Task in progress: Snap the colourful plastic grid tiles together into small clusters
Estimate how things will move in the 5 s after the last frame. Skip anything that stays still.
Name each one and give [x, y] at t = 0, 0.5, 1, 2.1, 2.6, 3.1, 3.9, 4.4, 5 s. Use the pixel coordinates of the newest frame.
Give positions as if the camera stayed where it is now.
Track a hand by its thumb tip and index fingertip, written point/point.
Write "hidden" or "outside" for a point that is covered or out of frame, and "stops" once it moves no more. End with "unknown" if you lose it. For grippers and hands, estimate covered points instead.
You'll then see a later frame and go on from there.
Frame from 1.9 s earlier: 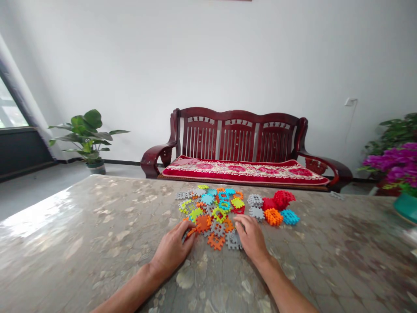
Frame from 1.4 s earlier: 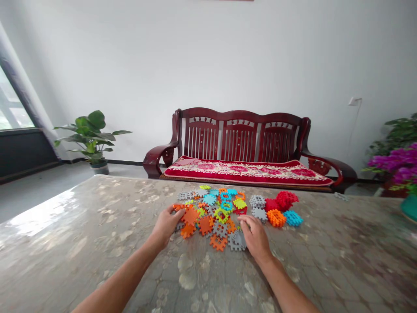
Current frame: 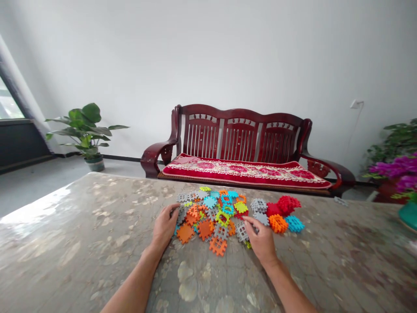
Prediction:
solid grey tile: hidden [241, 218] [238, 218] [238, 220] [238, 219] [238, 220] [264, 215] [261, 219] [260, 219]
right hand: [246, 222]/[243, 219] [249, 224]/[245, 214] [247, 228]/[242, 216] [245, 225]/[239, 216] [242, 225]/[234, 213] [241, 228]/[232, 213] [265, 221]/[260, 207] [267, 222]/[260, 213] [222, 241]/[222, 229]

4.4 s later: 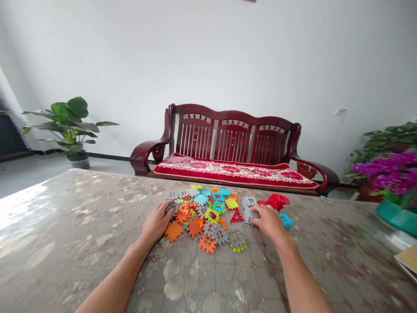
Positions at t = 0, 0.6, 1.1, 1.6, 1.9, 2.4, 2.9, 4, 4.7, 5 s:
grey lattice tile: [236, 237] hidden hidden hidden hidden hidden hidden [230, 226] [222, 227] [222, 227]
left hand: [171, 209]/[174, 202] [171, 209]/[174, 202] [172, 209]/[174, 202] [171, 210]/[174, 202] [169, 211]/[174, 202] [167, 208]/[171, 203] [165, 203]/[167, 199] [174, 210]/[178, 204] [182, 213]/[180, 204] [178, 212]/[180, 206]
right hand: [257, 219]/[251, 210] [212, 238]/[213, 226] [223, 222]/[215, 221] [231, 218]/[225, 210] [221, 224]/[217, 214] [219, 222]/[217, 221] [229, 214]/[226, 214] [241, 214]/[236, 208] [235, 213]/[232, 210] [232, 215]/[229, 214]

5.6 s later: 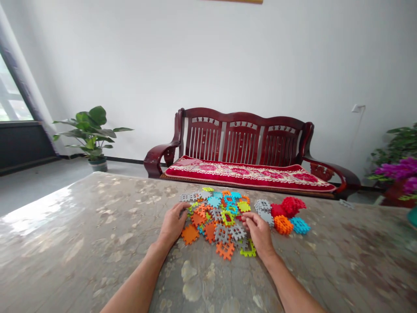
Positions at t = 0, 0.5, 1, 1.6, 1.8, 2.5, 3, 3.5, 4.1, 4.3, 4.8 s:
orange tile with open window: hidden hidden hidden hidden hidden [243, 201] [242, 201] [244, 203] [248, 198] [265, 201] [286, 219]
left hand: [187, 211]/[191, 208] [200, 223]/[203, 208] [190, 214]/[196, 207] [189, 211]/[191, 212] [180, 206]/[182, 203] [182, 208]/[185, 205] stops
right hand: [246, 218]/[243, 216] [234, 230]/[232, 220] [238, 229]/[232, 225] [241, 225]/[235, 223] [241, 223]/[235, 221] [231, 200]/[231, 193] [246, 199]/[239, 194] [245, 203]/[243, 202] [251, 201]/[244, 188] [271, 206]/[261, 189] [297, 226]/[281, 206]

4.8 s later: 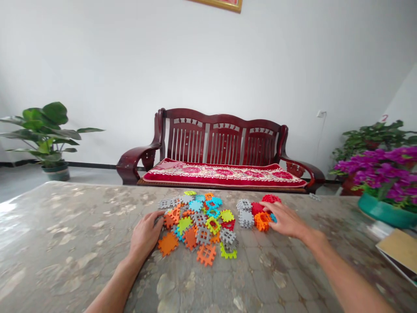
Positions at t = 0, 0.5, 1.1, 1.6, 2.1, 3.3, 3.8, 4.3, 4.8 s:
orange lattice tile: [209, 197] [209, 197] [209, 197] [209, 197] [208, 197] [238, 194] [264, 216] [263, 217] [260, 217]
right hand: [274, 222]/[260, 204] [269, 228]/[264, 223] [263, 227]/[262, 225] [257, 216]/[255, 217] [213, 196]/[208, 192] [239, 190]/[235, 186] [267, 209]/[261, 207] [266, 221]/[262, 213] [266, 229]/[259, 227]

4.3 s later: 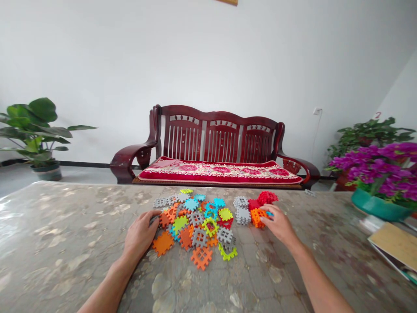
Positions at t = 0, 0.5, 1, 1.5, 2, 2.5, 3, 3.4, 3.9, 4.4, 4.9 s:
right hand: [262, 218]/[259, 210] [262, 226]/[256, 224] [255, 236]/[249, 231] [252, 234]/[245, 230] [261, 217]/[254, 212] [248, 206]/[236, 193] [248, 209]/[235, 197] [244, 211]/[233, 197] [239, 209]/[229, 191] [278, 209]/[274, 199] [271, 220]/[278, 208]

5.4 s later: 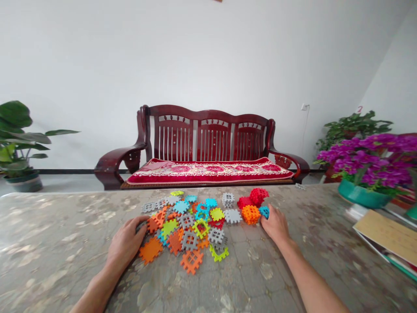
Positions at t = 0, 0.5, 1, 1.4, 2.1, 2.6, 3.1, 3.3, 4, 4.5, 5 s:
right hand: [265, 216]/[267, 205] [265, 214]/[272, 202] [257, 208]/[267, 199] [256, 206]/[271, 194] [257, 205]/[268, 198] [259, 206]/[275, 199] [261, 195]/[277, 188] [263, 196]/[274, 188] [262, 199]/[271, 186] [248, 221]/[256, 201] [251, 220]/[258, 200]

